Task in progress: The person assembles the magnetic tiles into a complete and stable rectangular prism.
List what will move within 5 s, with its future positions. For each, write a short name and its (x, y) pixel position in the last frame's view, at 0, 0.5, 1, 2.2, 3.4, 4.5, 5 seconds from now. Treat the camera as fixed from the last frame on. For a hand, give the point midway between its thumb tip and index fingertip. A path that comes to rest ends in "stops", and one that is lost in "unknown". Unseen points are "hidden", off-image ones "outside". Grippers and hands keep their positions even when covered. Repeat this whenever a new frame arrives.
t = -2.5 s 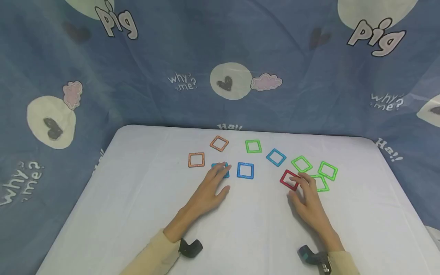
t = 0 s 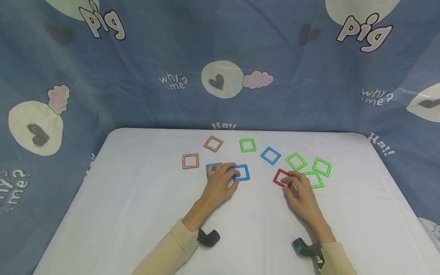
blue square magnetic tile: (241, 173) (244, 175) (246, 178) (243, 186) (243, 187) hidden (245, 189)
red square magnetic tile: (283, 178) (281, 179) (282, 179) (280, 181) (274, 187) (268, 190) (267, 191)
left hand: (232, 177) (234, 180) (236, 184) (234, 192) (234, 193) unknown
right hand: (276, 185) (275, 186) (276, 186) (276, 185) (269, 194) (264, 199) (263, 199)

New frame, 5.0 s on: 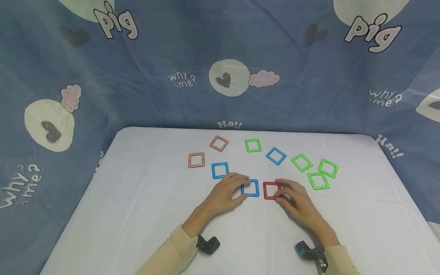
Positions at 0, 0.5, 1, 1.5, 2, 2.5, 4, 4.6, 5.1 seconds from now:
left hand: (242, 189) (243, 189) (246, 189) (247, 190) (245, 185) (246, 177) (242, 141) (244, 145) (244, 147)

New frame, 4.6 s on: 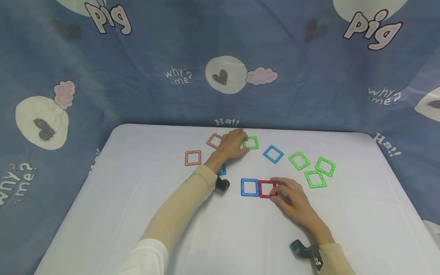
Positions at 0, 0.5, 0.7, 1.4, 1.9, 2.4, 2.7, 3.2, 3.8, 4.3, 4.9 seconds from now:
green square magnetic tile: (250, 143) (250, 143) (250, 142) (249, 141) (249, 138) (248, 137) (249, 136) (248, 138) (246, 139) (244, 144) (239, 152)
left hand: (242, 144) (241, 145) (242, 145) (241, 145) (241, 143) (242, 145) (242, 145) (241, 147) (240, 148) (238, 154) (232, 157)

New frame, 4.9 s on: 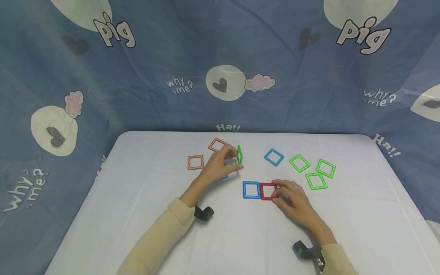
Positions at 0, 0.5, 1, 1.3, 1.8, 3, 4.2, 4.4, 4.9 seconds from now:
green square magnetic tile: (239, 155) (238, 162) (235, 170) (235, 175) (238, 182) (241, 187) stops
left hand: (233, 160) (232, 160) (231, 170) (232, 175) (235, 182) (237, 187) stops

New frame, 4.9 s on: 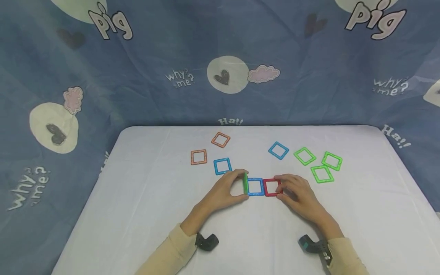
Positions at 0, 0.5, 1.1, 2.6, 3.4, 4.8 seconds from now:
green square magnetic tile: (322, 174) (322, 174) (322, 174) (321, 174) (316, 174) (305, 168)
right hand: (270, 195) (270, 195) (275, 187) (302, 174) (303, 174) (302, 165)

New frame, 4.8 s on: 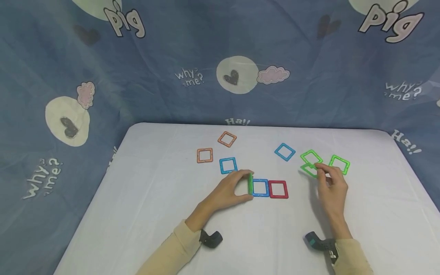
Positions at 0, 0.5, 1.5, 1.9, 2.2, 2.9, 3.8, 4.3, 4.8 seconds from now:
green square magnetic tile: (312, 170) (302, 171) (285, 169) (280, 169) (277, 169) (269, 169) (264, 173) (263, 175) (261, 175)
right hand: (310, 167) (300, 168) (283, 166) (277, 166) (274, 166) (266, 166) (261, 169) (259, 170) (257, 171)

